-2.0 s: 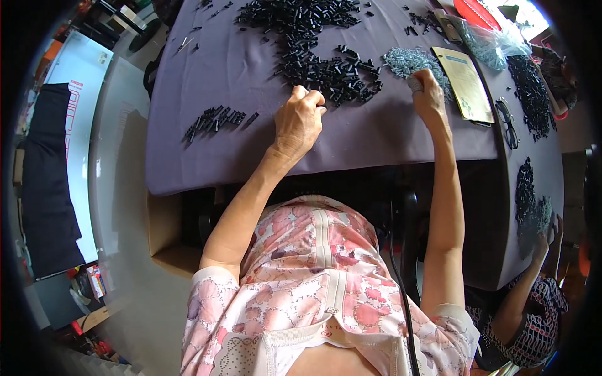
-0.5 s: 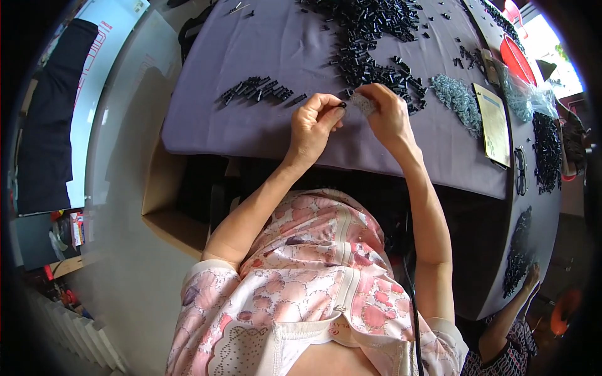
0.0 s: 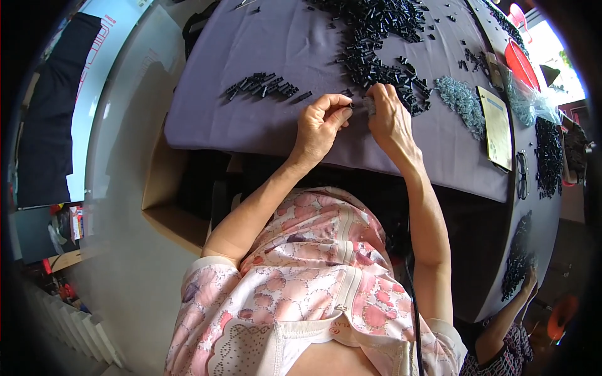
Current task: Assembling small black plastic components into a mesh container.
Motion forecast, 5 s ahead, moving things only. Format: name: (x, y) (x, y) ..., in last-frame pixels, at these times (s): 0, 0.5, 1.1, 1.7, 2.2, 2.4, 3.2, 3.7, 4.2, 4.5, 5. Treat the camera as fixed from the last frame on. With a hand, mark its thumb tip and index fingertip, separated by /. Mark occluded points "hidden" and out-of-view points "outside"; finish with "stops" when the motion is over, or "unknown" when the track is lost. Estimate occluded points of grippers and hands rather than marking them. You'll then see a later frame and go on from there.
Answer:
small black plastic socket: (349, 106) (353, 110) (355, 112) (356, 115) (356, 112) (356, 110) (360, 110) (356, 114) stops
left hand: (351, 110)/(351, 103) (354, 115)/(354, 107) (356, 116)/(355, 109) (357, 117)/(359, 110) (356, 114)/(358, 109) (355, 111)/(357, 106) (358, 110)/(365, 110) (352, 108)/(360, 108) (352, 112)/(359, 110) (349, 111)/(356, 108) (344, 110)/(352, 107)
right hand: (376, 106)/(372, 92) (374, 121)/(364, 102) (372, 123)/(365, 107) (384, 128)/(367, 112) (377, 124)/(366, 104) (369, 122)/(363, 101) (356, 122)/(363, 100) (358, 123)/(360, 98) (355, 124)/(359, 100) (356, 125)/(358, 101) (361, 127)/(358, 102)

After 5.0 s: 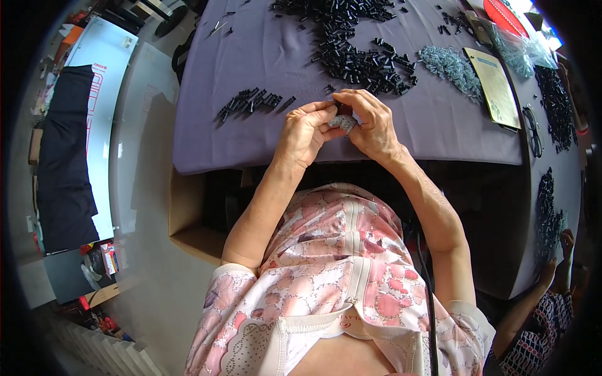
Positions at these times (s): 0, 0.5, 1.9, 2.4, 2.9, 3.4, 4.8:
small black plastic socket: (338, 107) (336, 106) (306, 109) (300, 112) (289, 109) (279, 108) (281, 112)
small black plastic cap: (339, 102) (336, 101) (308, 109) (301, 111) (293, 108) (285, 105) (287, 107)
left hand: (329, 106)/(337, 101) (324, 99)/(335, 99) (304, 111)/(302, 114) (299, 115)/(295, 117) (295, 112)/(290, 114) (285, 109)/(278, 104) (400, 97)/(401, 103)
right hand: (350, 119)/(338, 95) (344, 114)/(335, 95) (447, 84)/(443, 76) (449, 86)/(446, 79) (452, 94)/(445, 81) (446, 88)/(442, 82) (412, 111)/(404, 94)

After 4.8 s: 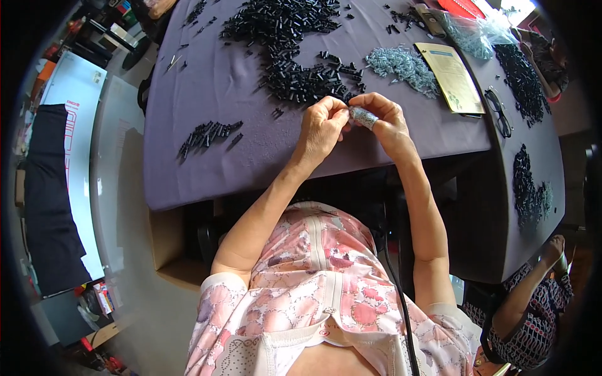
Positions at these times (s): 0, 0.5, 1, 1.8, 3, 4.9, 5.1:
left hand: (347, 109)/(349, 115) (335, 101)/(338, 112) (309, 126)/(313, 134) (290, 103)/(287, 102) (304, 101)/(297, 98) (299, 126)/(298, 126) (292, 133)/(292, 134)
right hand: (362, 120)/(351, 105) (357, 113)/(356, 99) (344, 119)/(335, 109) (336, 127)/(327, 118) (332, 126)/(325, 121) (328, 142)/(315, 128) (319, 149)/(308, 139)

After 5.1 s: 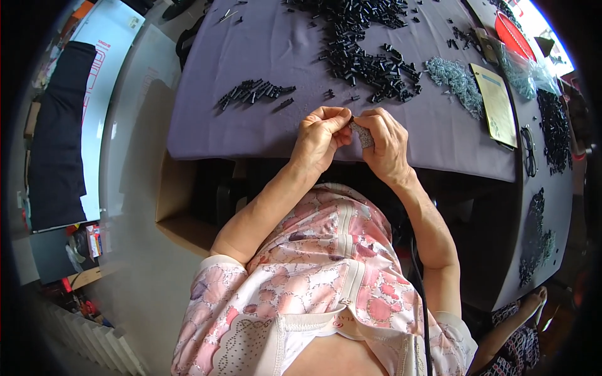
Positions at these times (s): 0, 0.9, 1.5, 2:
small black plastic socket: (351, 120) (341, 111) stops
left hand: (345, 111)/(344, 113) (329, 109)/(334, 107) (334, 107)/(338, 106) (336, 110)/(341, 105)
right hand: (368, 135)/(362, 121) (370, 99)/(356, 85) (365, 101)/(361, 91) (365, 110)/(358, 97)

